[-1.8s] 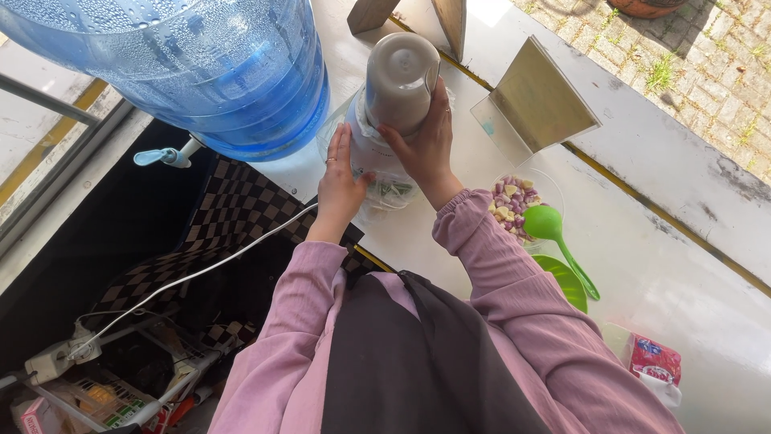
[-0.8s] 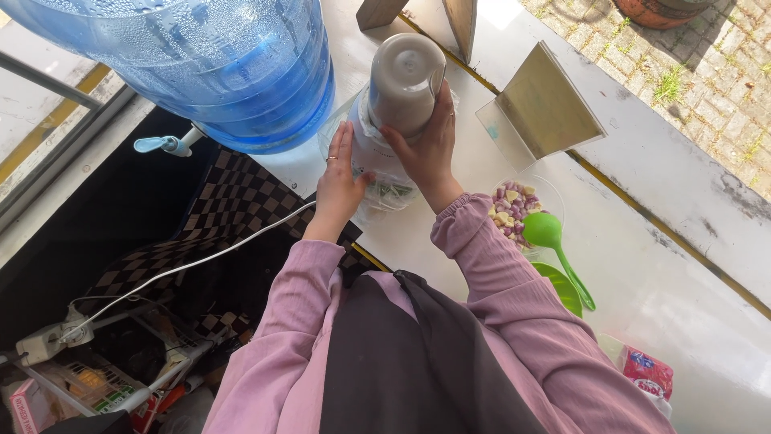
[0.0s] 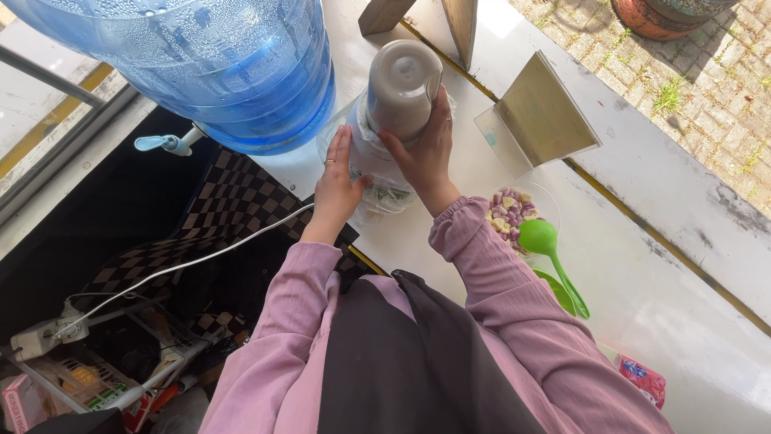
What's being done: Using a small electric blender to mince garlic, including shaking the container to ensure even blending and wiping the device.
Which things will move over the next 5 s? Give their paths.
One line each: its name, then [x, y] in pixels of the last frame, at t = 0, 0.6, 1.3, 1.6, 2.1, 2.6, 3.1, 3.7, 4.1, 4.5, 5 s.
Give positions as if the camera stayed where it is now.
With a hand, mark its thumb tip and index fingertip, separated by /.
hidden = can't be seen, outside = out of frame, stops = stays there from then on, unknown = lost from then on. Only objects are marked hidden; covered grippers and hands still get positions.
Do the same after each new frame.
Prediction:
white paper tissue: [639, 414] [639, 414] [639, 414] [639, 414] [639, 414] [633, 411] [676, 335] [345, 127] [346, 162] [336, 136] [362, 133]
left hand: [368, 181]/[349, 128] [368, 182]/[349, 128] [364, 177]/[347, 130] [362, 176]/[347, 130] [364, 175]/[350, 129] [368, 178]/[352, 132] [367, 176]/[346, 131] [370, 177]/[348, 145] [369, 179]/[338, 136] [369, 178]/[342, 144] [361, 176]/[367, 130]
right hand: [379, 134]/[442, 84] [378, 137]/[442, 85] [428, 109]/[437, 65] [507, 116]/[479, 98] [678, 315]/[702, 300] [609, 407]/[655, 396] [689, 352]/[693, 334] [427, 165]/[403, 146] [393, 165]/[392, 143] [378, 124]/[391, 145] [399, 160]/[399, 162]

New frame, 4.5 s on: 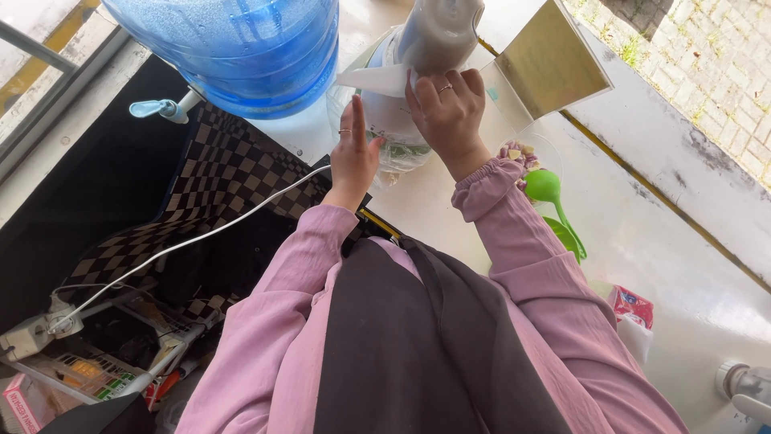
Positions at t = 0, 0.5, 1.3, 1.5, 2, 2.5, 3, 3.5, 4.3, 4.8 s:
white paper tissue: [383, 81] [393, 83] [406, 79] [406, 79] [400, 80] [399, 81] [391, 72] [390, 62] [398, 63] [403, 72]
left hand: [379, 139]/[357, 101] [375, 135]/[387, 83] [370, 128]/[391, 80] [369, 127]/[390, 78] [364, 128]/[391, 77] [364, 128]/[391, 77] [364, 127]/[390, 78] [367, 125]/[393, 77] [367, 123]/[392, 71] [365, 124]/[387, 70]
right hand: [410, 73]/[425, 94] [426, 112]/[427, 113] [467, 102]/[448, 85] [464, 107]/[452, 86] [452, 107]/[442, 88] [457, 95]/[449, 89] [415, 119]/[409, 86] [411, 106]/[398, 75] [409, 113]/[400, 71] [408, 114]/[402, 68]

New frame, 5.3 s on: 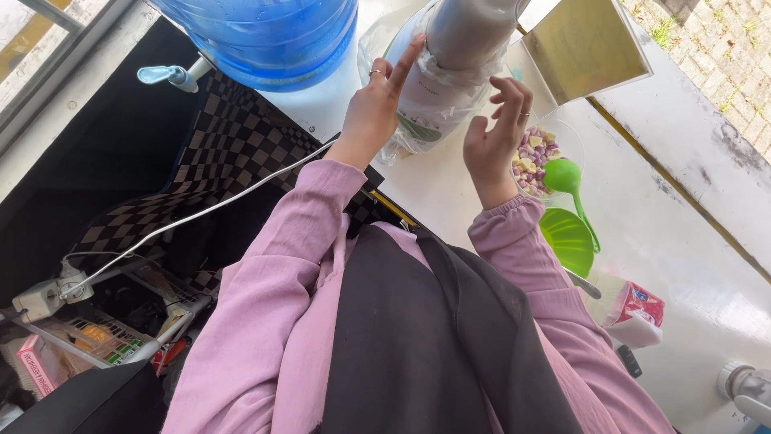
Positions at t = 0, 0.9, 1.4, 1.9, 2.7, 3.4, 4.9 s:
left hand: [376, 105]/[418, 43] [379, 106]/[417, 41] [375, 106]/[411, 41] [373, 111]/[411, 44] [386, 114]/[409, 44] stops
right hand: [484, 118]/[483, 83] [494, 58]/[497, 22] [492, 58]/[495, 23] [493, 62]/[495, 26] [492, 64]/[493, 25] [494, 65]/[495, 27] [493, 79]/[495, 49]

